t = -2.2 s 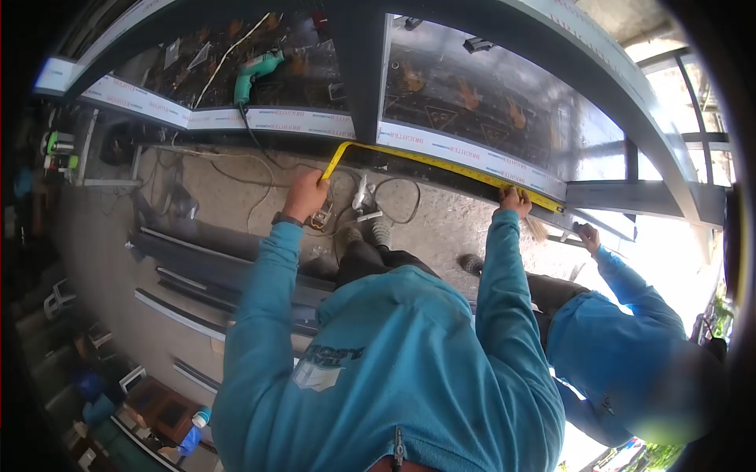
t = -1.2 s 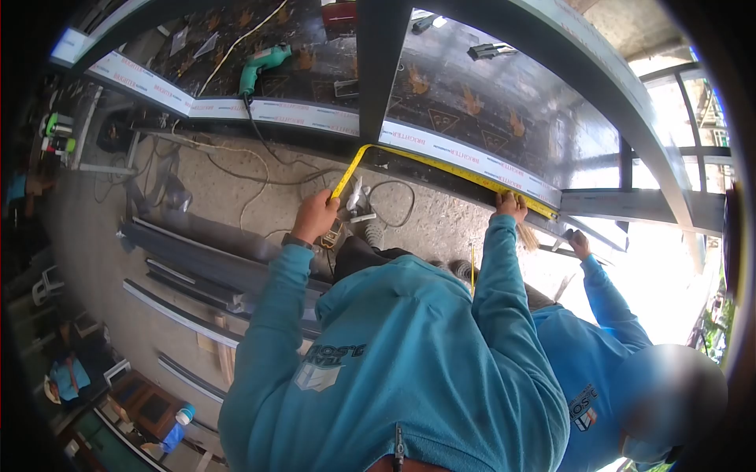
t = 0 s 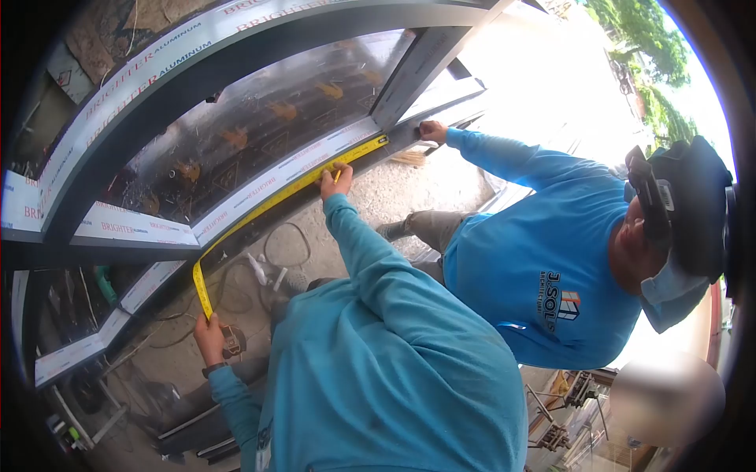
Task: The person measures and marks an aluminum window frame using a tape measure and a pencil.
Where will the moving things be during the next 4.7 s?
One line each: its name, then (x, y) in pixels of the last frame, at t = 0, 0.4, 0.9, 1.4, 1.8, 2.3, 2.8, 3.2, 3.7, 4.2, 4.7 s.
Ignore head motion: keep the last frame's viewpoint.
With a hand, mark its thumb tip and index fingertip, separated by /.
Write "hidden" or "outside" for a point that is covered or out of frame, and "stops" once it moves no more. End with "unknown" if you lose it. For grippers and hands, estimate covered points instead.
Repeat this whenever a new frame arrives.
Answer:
yellow tape measure: (262, 206) (267, 206) (266, 208) (267, 209) (261, 213) (250, 221) (233, 234) stops
left hand: (213, 314)/(213, 319) (214, 316)/(215, 321) (214, 319)/(214, 324) (214, 323)/(215, 326) (213, 320)/(214, 324) (210, 317)/(211, 322) (212, 318)/(211, 321) (205, 313)/(204, 314) (197, 309)/(193, 309) stops

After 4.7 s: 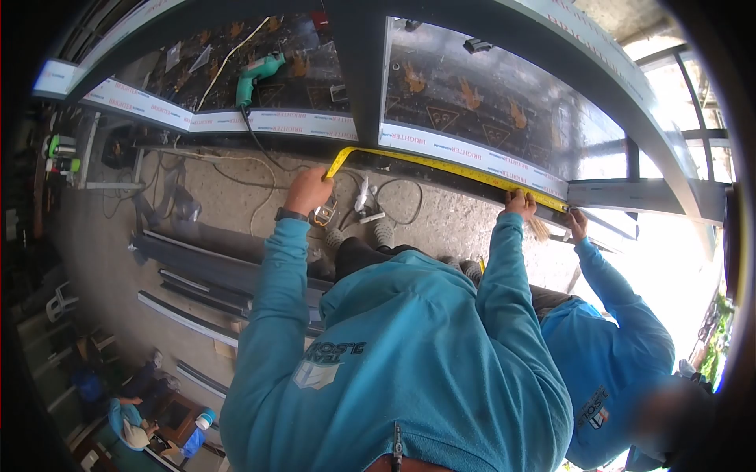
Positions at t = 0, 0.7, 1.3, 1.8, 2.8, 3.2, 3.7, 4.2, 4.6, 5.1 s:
yellow tape measure: (416, 159) (417, 163) (379, 209) (267, 185) (253, 146) (258, 141) (259, 139) (261, 140) (252, 139) (258, 156)
yellow pencil: (527, 199) (480, 207) (436, 202) (400, 198) hidden hidden hidden hidden hidden hidden
left hand: (331, 179)/(323, 177) (326, 175)/(322, 173) (278, 222)/(275, 214) (182, 198)/(181, 195) (175, 153)/(173, 149) (179, 138)/(177, 135) (180, 137)/(180, 135) (179, 137)/(179, 136) (180, 136)/(179, 137) (181, 167)/(182, 162)
right hand: (517, 190)/(528, 193) (490, 197)/(485, 195) (530, 205)/(519, 203) (392, 186)/(409, 187) (397, 161)/(403, 159) (400, 161)/(408, 166) (399, 164)/(407, 160) (405, 166)/(413, 165) (391, 159)/(399, 165) (388, 169)/(391, 165)

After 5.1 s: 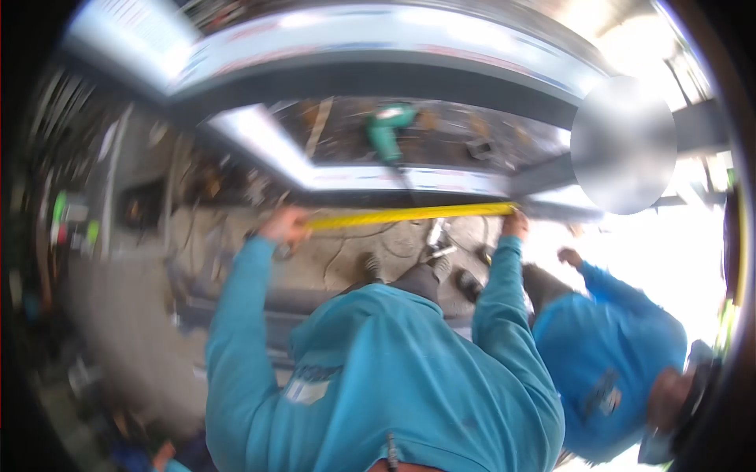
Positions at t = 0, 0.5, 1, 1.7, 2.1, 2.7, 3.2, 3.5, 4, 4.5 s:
yellow tape measure: (402, 215) (334, 278) (346, 275) hidden hidden hidden hidden hidden hidden hidden
yellow pencil: hidden (410, 266) (452, 279) hidden hidden hidden hidden hidden hidden hidden
left hand: (308, 234)/(305, 227) (360, 268)/(358, 255) (365, 261)/(360, 276) (446, 279)/(429, 265) (453, 278)/(436, 266) (408, 276)/(396, 274) (367, 284)/(357, 277) (371, 279)/(362, 271) (389, 316)/(375, 317) (431, 362)/(427, 362)
right hand: (508, 213)/(510, 209) (400, 265)/(407, 257) (446, 277)/(449, 280) (484, 282)/(482, 281) (516, 276)/(513, 274) (464, 279)/(465, 276) (297, 463)/(261, 430) (249, 450)/(228, 424) (489, 264)/(487, 263) (476, 263)/(475, 260)

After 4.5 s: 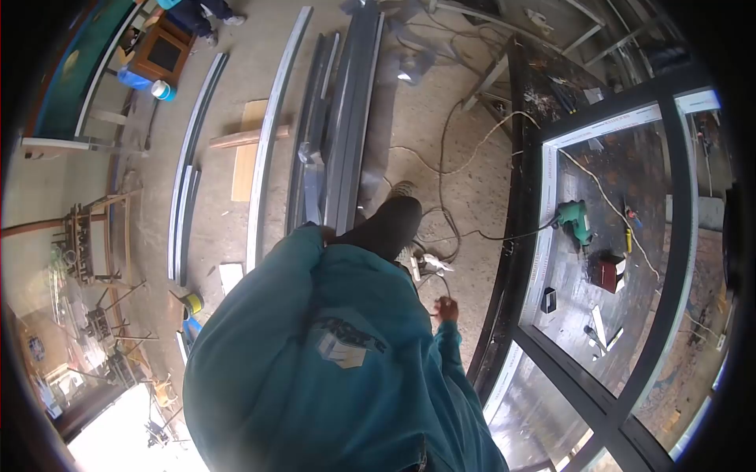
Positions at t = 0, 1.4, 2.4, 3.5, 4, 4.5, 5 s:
yellow tape measure: hidden hidden outside hidden outside outside (222, 33)
left hand: (341, 243)/(334, 240) (389, 27)/(384, 32) outside outside outside outside (212, 37)/(221, 39)
right hand: (440, 296)/(440, 296) (472, 37)/(474, 42) outside outside outside (195, 23)/(195, 25) (158, 77)/(159, 81)

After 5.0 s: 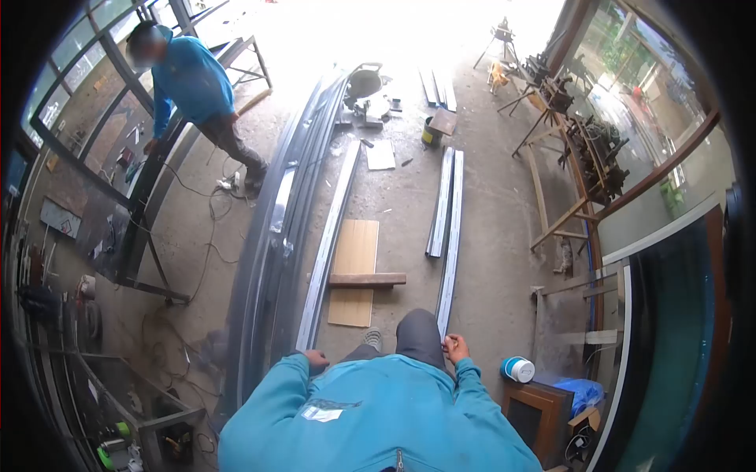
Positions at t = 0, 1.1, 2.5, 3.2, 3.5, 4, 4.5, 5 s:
yellow tape measure: (315, 366) hidden (332, 29) (420, 104) (423, 115) (416, 106) (410, 98) (358, 96)
left hand: (329, 364)/(324, 362) (383, 196)/(378, 204) (331, 21)/(311, 29) (406, 100)/(409, 102) (412, 110)/(415, 115) (430, 117)/(430, 124) (405, 94)/(405, 108) (347, 100)/(349, 103)
right hand: (446, 339)/(448, 337) (451, 156)/(451, 161) (414, 70)/(412, 73) (422, 82)/(417, 86) (418, 72)/(413, 75) (423, 75)/(424, 78) (395, 66)/(397, 70) (345, 87)/(349, 99)

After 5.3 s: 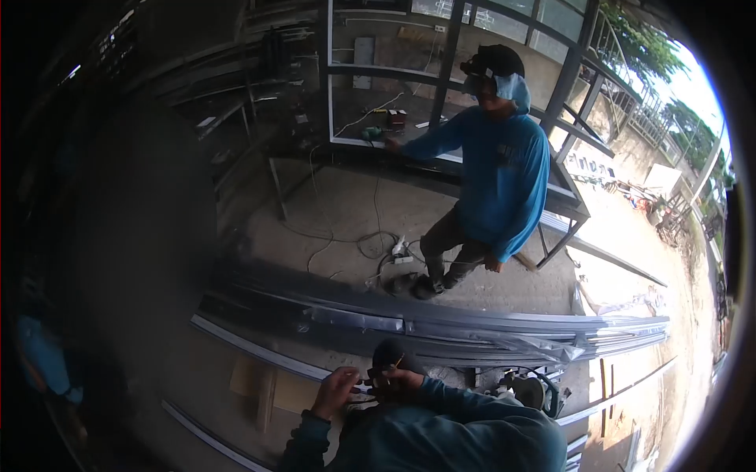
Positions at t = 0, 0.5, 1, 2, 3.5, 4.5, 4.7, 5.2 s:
yellow tape measure: (379, 381) (341, 292) (364, 117) outside outside (437, 4) (471, 17) (518, 24)
yellow pencil: hidden hidden (349, 114) outside outside outside outside outside
left hand: (359, 377)/(359, 371) (337, 275)/(342, 272) (358, 119)/(355, 118) outside outside outside (415, 3)/(415, 0) (465, 4)/outside
right hand: (385, 372)/(373, 376) (341, 298)/(333, 294) (363, 121)/(360, 109) (472, 15)/(464, 5) (476, 12)/(466, 4) (515, 36)/(510, 26) (556, 66)/(556, 56) (588, 71)/(585, 63)

